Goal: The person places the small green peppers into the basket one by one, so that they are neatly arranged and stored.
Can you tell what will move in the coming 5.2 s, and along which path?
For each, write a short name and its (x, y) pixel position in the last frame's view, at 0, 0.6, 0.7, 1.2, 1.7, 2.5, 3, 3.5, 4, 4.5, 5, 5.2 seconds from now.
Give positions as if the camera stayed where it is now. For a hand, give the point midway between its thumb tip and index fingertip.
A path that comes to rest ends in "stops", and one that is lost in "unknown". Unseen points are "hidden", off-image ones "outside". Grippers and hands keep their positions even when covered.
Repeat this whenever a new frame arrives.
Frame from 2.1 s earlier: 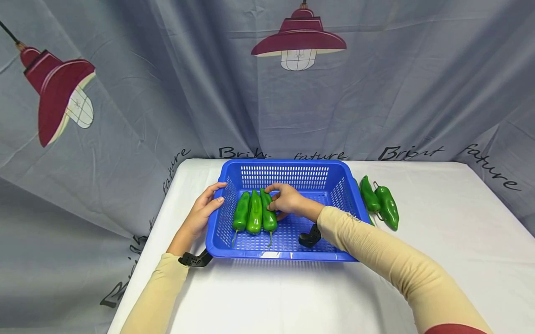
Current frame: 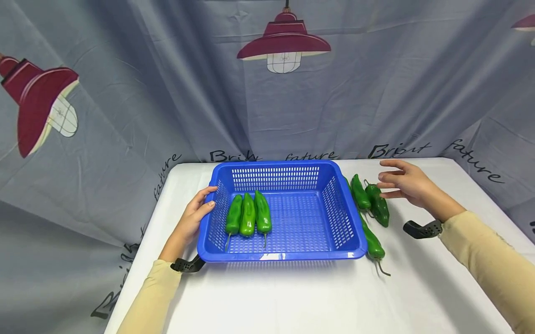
green pepper: (379, 205) (379, 205) (379, 205) (379, 205) (379, 205) (378, 205) (377, 204) (378, 202) (380, 191) (372, 178) (348, 172) (338, 173)
right hand: (383, 170) (397, 184) (397, 185) (397, 190) (388, 193) (382, 197) (381, 198) (384, 193) (385, 183) (377, 169) (353, 162) (342, 164)

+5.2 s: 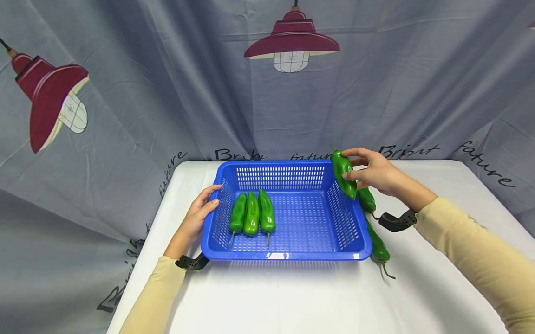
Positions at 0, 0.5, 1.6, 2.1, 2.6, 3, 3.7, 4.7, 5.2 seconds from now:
green pepper: (344, 174) (317, 184) (288, 205) (284, 210) (282, 216) stops
right hand: (348, 165) (320, 177) (290, 199) (286, 204) (286, 208) (287, 210) (286, 208) (338, 171) (389, 179)

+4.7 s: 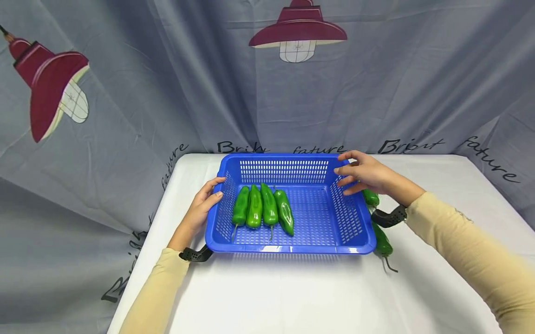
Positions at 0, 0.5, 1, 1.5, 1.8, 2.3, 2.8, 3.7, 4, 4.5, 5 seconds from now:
green pepper: (380, 238) (380, 238) (380, 238) (380, 238) (380, 238) (380, 238) (383, 238) (384, 241) (383, 240) (383, 237) (388, 225)
right hand: (343, 165) (394, 174) (400, 198) (395, 210) (391, 212) (386, 213) (379, 215) (375, 221) (374, 223) (377, 221) (386, 213)

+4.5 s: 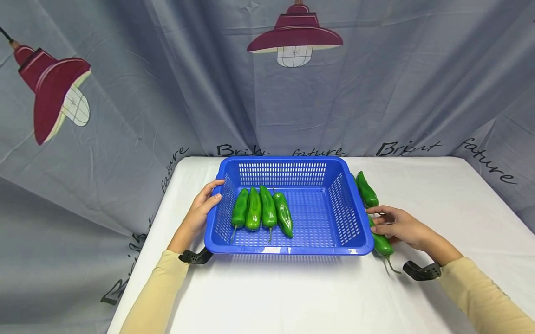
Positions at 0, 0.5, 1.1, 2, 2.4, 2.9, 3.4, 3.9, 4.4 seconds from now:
green pepper: (379, 238) (382, 226) (388, 209) (355, 186) (332, 187) (308, 192) (299, 197) (295, 200) (294, 203)
right hand: (375, 222) (384, 215) (393, 197) (358, 174) (334, 175) (309, 181) (301, 187) (299, 190) (298, 193)

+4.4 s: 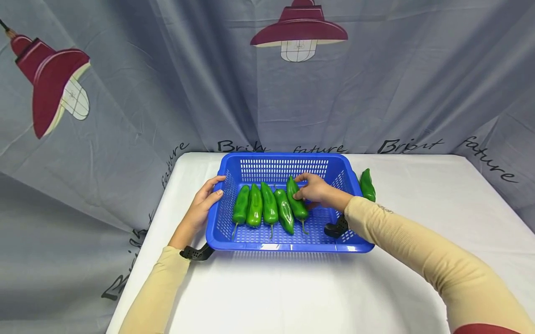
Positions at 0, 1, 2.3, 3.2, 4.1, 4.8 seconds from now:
right hand: (300, 190) (299, 193) (310, 180) (380, 150) (402, 170) (393, 181)

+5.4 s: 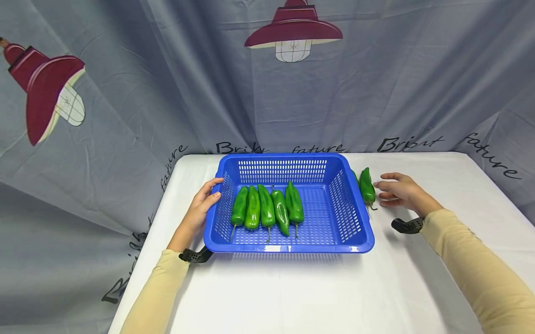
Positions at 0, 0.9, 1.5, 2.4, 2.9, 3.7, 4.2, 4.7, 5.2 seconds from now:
green pepper: (367, 187) (364, 184) (364, 185) (370, 176) (364, 167) (336, 172) (324, 178) (316, 187) (310, 194)
right hand: (386, 181) (374, 180) (372, 179) (379, 169) (371, 159) (341, 164) (329, 171) (320, 180) (314, 187)

